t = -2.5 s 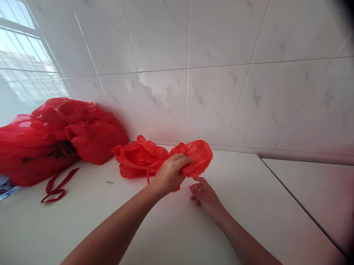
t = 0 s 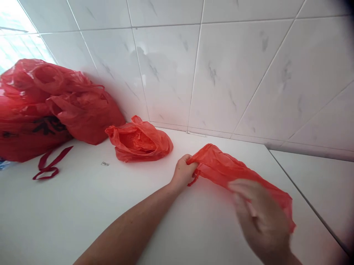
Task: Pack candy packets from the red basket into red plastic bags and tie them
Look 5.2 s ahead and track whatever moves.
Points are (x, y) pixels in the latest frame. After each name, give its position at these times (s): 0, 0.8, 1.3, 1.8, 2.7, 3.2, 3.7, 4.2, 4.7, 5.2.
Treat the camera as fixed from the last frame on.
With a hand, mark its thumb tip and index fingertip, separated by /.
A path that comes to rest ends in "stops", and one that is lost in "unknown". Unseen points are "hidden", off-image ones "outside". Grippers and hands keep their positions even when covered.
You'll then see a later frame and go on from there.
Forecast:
small red plastic bag: (238, 177) (235, 180) (230, 183) (225, 185) (225, 202) (225, 200) (257, 206) (239, 195) (236, 196) (233, 193)
left hand: (198, 163)/(194, 165) (215, 177)/(203, 192) (186, 149)/(185, 146) (203, 185)/(209, 184) (191, 203)/(204, 192) (197, 189)/(209, 178) (222, 213)/(219, 207) (210, 213)/(209, 212) (193, 173)/(205, 170) (210, 169)/(215, 171)
right hand: (239, 194)/(234, 184) (227, 184)/(226, 183) unknown

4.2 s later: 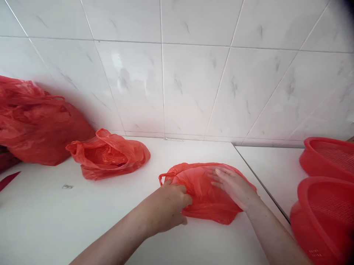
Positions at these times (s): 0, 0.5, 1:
small red plastic bag: (207, 191) (205, 194) (197, 191)
left hand: (184, 215)/(183, 214) (168, 179)/(180, 174) (179, 173)/(184, 174)
right hand: (217, 168)/(210, 170) (202, 234)/(196, 235) (202, 204)/(195, 201)

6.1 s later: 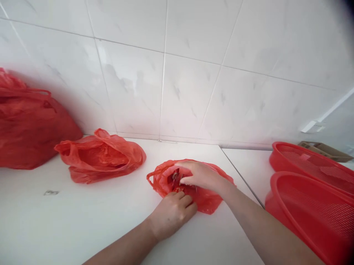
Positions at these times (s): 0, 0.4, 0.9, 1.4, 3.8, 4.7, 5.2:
small red plastic bag: (194, 188) (192, 188) (194, 188) (194, 166) (176, 174) (184, 172) (184, 176)
red candy packets: (180, 183) (183, 181) (183, 181) (188, 167) hidden hidden hidden
left hand: (190, 205)/(189, 213) (190, 202)/(187, 189) (164, 178)/(156, 164) (167, 146)/(161, 139) (162, 169)/(161, 163) (167, 163)/(171, 159) (172, 160)/(172, 162)
right hand: (186, 179)/(178, 168) (210, 157)/(208, 155) (223, 180)/(222, 177) (228, 156)/(226, 151) (192, 159)/(190, 150) (200, 149)/(194, 155) unknown

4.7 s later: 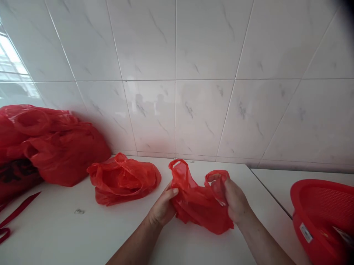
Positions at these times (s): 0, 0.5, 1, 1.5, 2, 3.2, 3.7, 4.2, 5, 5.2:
small red plastic bag: (200, 202) (201, 208) (209, 212) (205, 214) (204, 216) (208, 208) (195, 211) (196, 206) (201, 201) (201, 201)
left hand: (180, 190)/(185, 185) (186, 186)/(186, 188) (204, 205)/(194, 180) (190, 187)/(194, 193) (188, 186)/(188, 194) (194, 226)/(186, 179) unknown

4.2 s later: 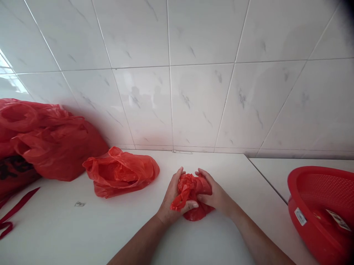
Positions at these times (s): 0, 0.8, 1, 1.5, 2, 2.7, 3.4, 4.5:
small red plastic bag: (194, 196) (198, 191) (198, 191) (200, 201) (197, 207) (204, 212) (201, 212) (205, 214)
left hand: (195, 201)/(180, 168) (169, 172)/(172, 174) (170, 171)/(177, 174) (183, 178)/(186, 182) (185, 180)/(184, 189) (198, 202)/(199, 193) (189, 193)/(195, 190) (195, 200)/(200, 197)
right hand: (198, 193)/(198, 171) (225, 170)/(222, 166) (218, 179)/(210, 175) (208, 180)/(201, 180) (195, 193)/(193, 205) (195, 185)/(195, 189) (196, 191)/(198, 194) (198, 188)/(200, 192)

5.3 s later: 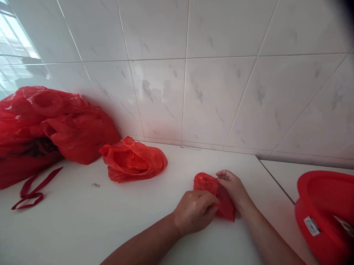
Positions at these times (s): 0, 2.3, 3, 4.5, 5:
open red bag holding spare bags: (133, 160) (133, 160) (139, 163) (136, 195) (154, 184)
left hand: (210, 206)/(216, 210) outside (121, 143)/(121, 146) (142, 168)/(149, 169) outside
right hand: (216, 179)/(216, 176) (226, 175)/(225, 172) (225, 173)/(222, 171) unknown

